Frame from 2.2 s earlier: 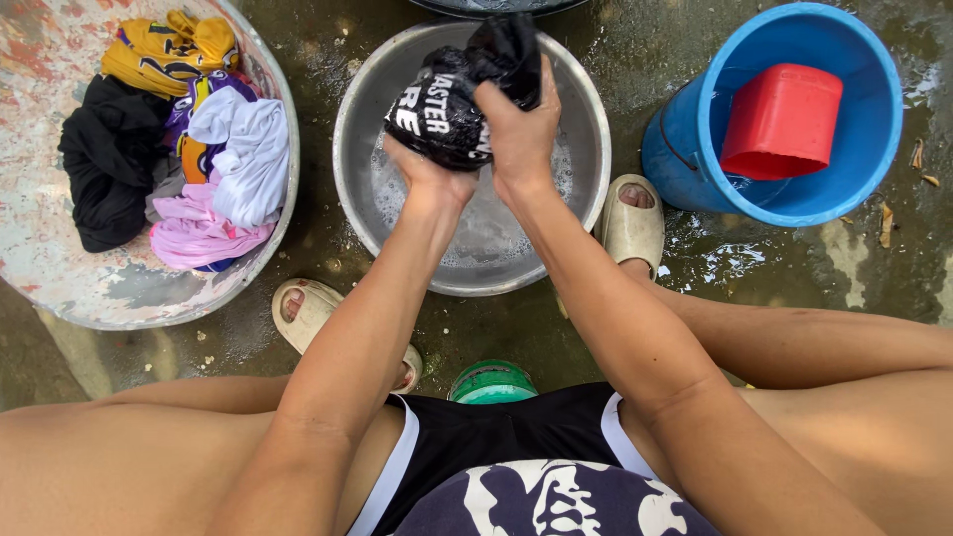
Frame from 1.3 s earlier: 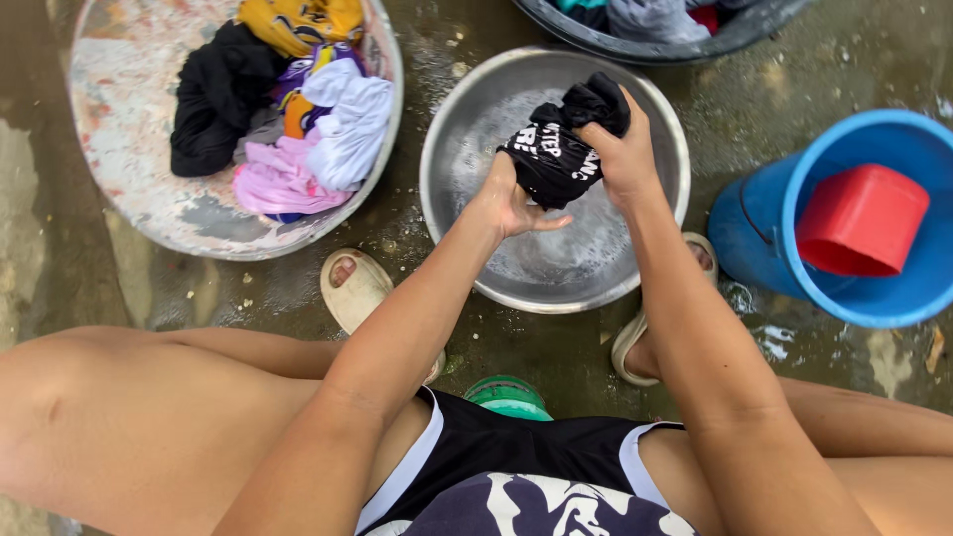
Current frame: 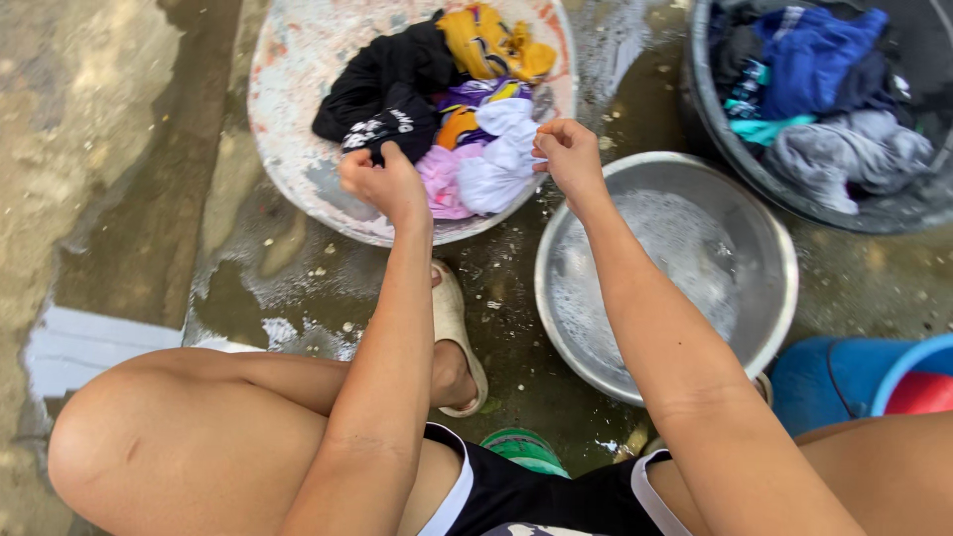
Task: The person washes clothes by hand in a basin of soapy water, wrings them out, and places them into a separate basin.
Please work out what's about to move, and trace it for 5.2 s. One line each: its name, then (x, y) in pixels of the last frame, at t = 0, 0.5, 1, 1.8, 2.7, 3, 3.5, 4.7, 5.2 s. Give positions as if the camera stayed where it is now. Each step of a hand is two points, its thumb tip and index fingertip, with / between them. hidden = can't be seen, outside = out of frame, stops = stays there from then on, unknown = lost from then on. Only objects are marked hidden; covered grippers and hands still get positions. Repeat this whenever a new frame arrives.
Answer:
black shirt with white lettering: (390, 127) (392, 169) stops
teal and navy patterned garment: (756, 110) (756, 110) (756, 110) (748, 133) (666, 291) (660, 300) (669, 289) (745, 294) (646, 288)
left hand: (391, 145)/(370, 153) (693, 194)/(673, 166) (712, 155)/(712, 89) (703, 159)/(716, 98) (629, 278)/(601, 272) (633, 292)/(641, 269) (621, 302)/(642, 249) (678, 268)/(698, 261) (609, 294)/(571, 274)
right hand: (541, 136)/(538, 132) (744, 185)/(743, 176) (748, 186)/(764, 151) (767, 143)/(770, 131) (725, 316)/(714, 324) (665, 322)/(696, 297) (637, 337)/(696, 287) (774, 345)/(791, 343) (663, 355)/(676, 352)

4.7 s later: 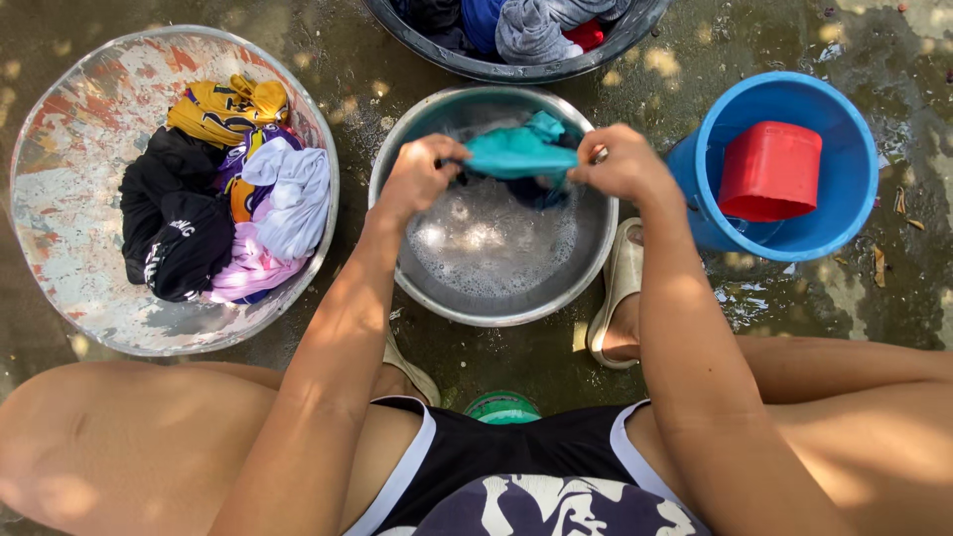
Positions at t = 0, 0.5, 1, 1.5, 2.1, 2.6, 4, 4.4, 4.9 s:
teal and navy patterned garment: (520, 156) (484, 204) (490, 186) (495, 188) (495, 188) (497, 186) (497, 194) (491, 208) (475, 213)
left hand: (454, 172)/(465, 157) (461, 228)/(429, 234) (489, 234)/(482, 237) (493, 246)/(476, 224) (477, 220)/(463, 213) (457, 209)/(466, 213) (478, 243)/(480, 252) (450, 201)/(438, 200) (421, 186)/(426, 195)
right hand: (570, 178)/(581, 167) (528, 244)/(536, 235) (496, 257)/(505, 251) (496, 226)/(503, 243) (494, 233)/(500, 237) (496, 234)/(503, 242) (505, 254)/(515, 262) (531, 225)/(541, 226) (513, 236)/(530, 227)

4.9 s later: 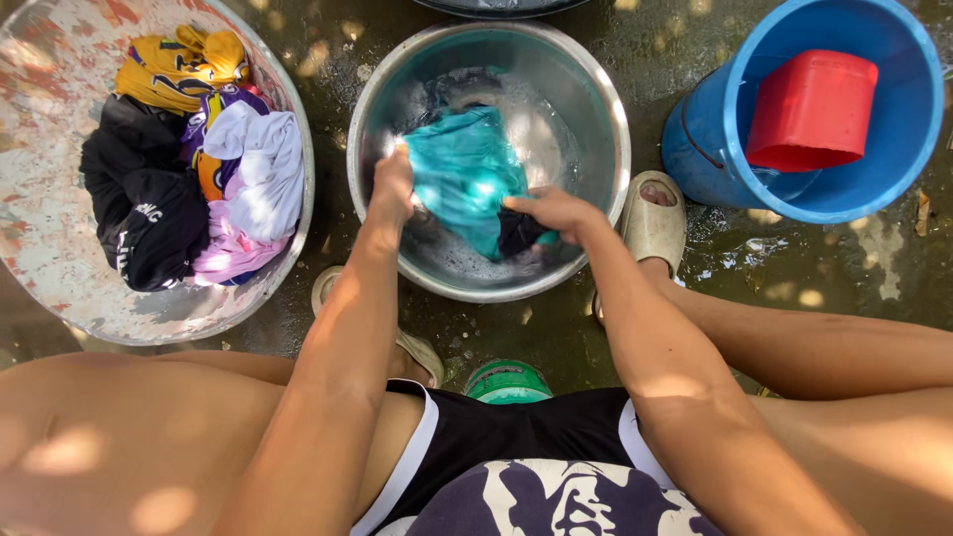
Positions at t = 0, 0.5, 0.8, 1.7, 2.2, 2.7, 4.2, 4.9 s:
teal and navy patterned garment: (469, 176) (496, 57) (507, 94) (486, 135) (528, 52) (501, 123) (474, 160) (495, 41)
left hand: (409, 147)/(415, 156) (380, 35)/(398, 32) (431, 17)/outside (474, 226)/(458, 187) (475, 100)/(474, 64) (428, 107)/(445, 83) (438, 212)/(432, 198) outside
right hand: (511, 200)/(530, 188) (582, 21)/outside (602, 54)/(607, 48) (510, 209)/(509, 193) outside (632, 91)/(624, 108) (532, 206)/(519, 202) outside

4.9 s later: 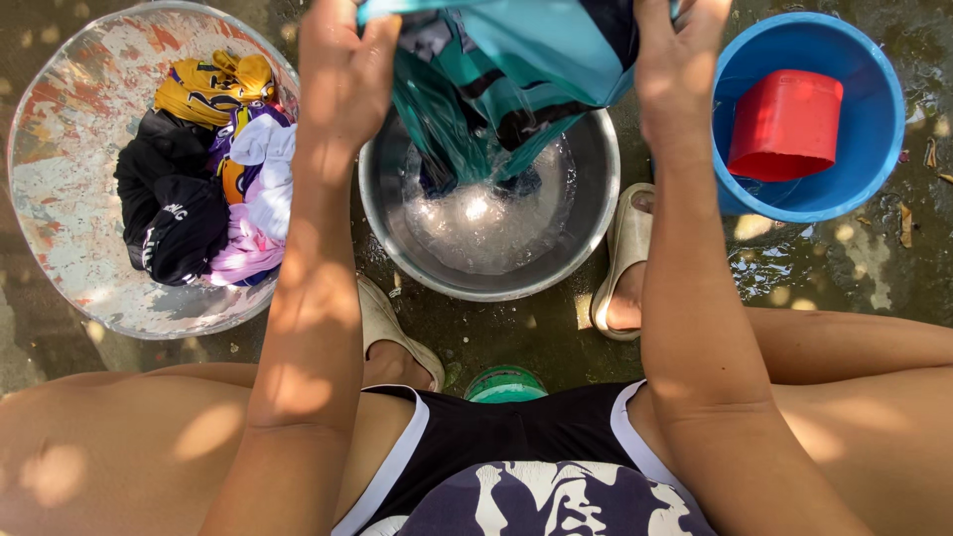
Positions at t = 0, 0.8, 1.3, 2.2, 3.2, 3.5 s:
teal and navy patterned garment: (499, 74) (500, 135) (473, 115) (471, 80) (485, 187) (482, 194)
left hand: (389, 14)/(387, 14) (479, 161)/(455, 147) (421, 55)/(443, 57) (247, 2)/(305, 8) (482, 200)/(459, 171) (479, 194)/(451, 185)
right hand: outside/(653, 1) (528, 142)/(518, 56) (529, 183)/(512, 127) unknown

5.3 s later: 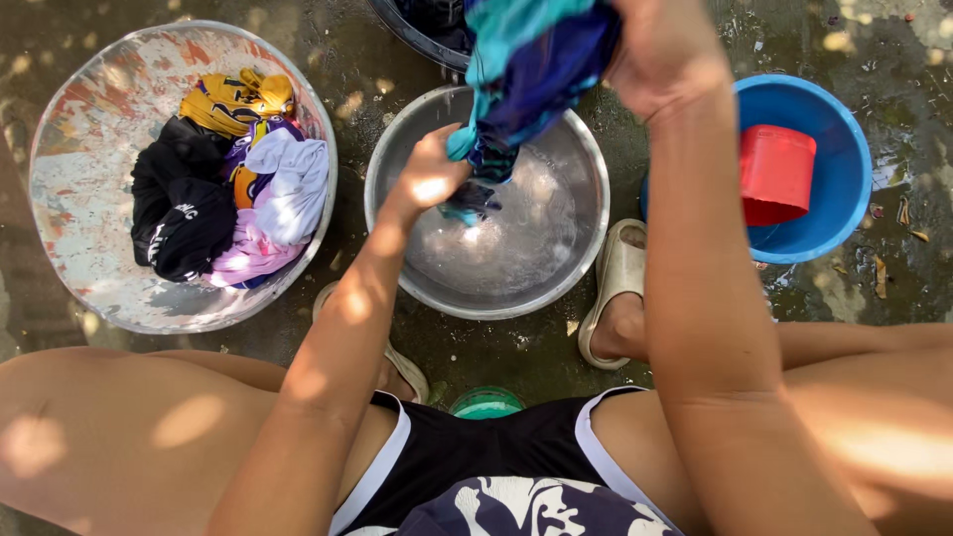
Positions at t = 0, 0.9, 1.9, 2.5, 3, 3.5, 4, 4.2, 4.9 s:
teal and navy patterned garment: (521, 82) (490, 230) (461, 126) (443, 126) (476, 162) (477, 230) (417, 151) (324, 136) (206, 153)
left hand: (471, 173)/(481, 140) (458, 243)/(460, 217) (421, 173)/(444, 159) (396, 122)/(422, 108) (443, 146)/(463, 142) (494, 208)/(495, 214) (394, 170)/(418, 158) (319, 161)/(330, 146) (241, 200)/(206, 189)

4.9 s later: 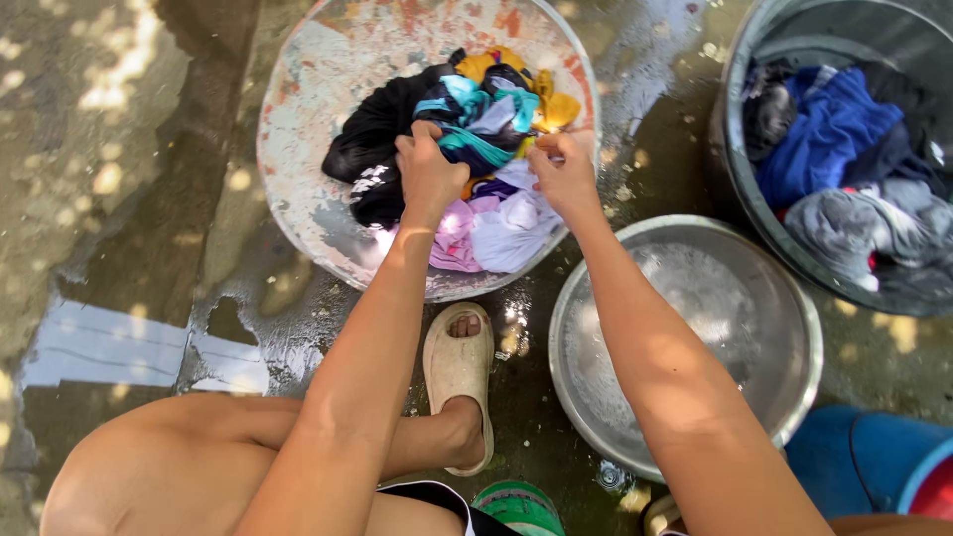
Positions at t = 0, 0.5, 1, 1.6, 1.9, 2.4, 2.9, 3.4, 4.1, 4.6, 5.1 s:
teal and navy patterned garment: (476, 119) (482, 151) stops
plain black garment: (768, 118) (768, 118) (768, 118) (768, 118) (757, 180) (803, 316) (700, 386) (695, 381) (678, 368) (649, 347) (814, 391)
left hand: (455, 168)/(434, 137) (713, 232)/(698, 186) (743, 242)/(737, 164) (745, 260)/(732, 174) (748, 263)/(741, 175) (727, 296)/(761, 260) (673, 347)/(670, 322) (634, 287)/(609, 290) (622, 375)/(648, 334) (616, 332)/(621, 312) (774, 336)/(770, 311)
right hand: (529, 152)/(534, 149) (746, 208)/(742, 206) (808, 274)/(812, 268) (711, 186)/(754, 139) (755, 206)/(760, 186) (830, 359)/(837, 340) (736, 386)/(733, 390) (818, 413)/(796, 412) (632, 401)/(688, 371) (638, 389)/(661, 375) (844, 402)/(839, 401)

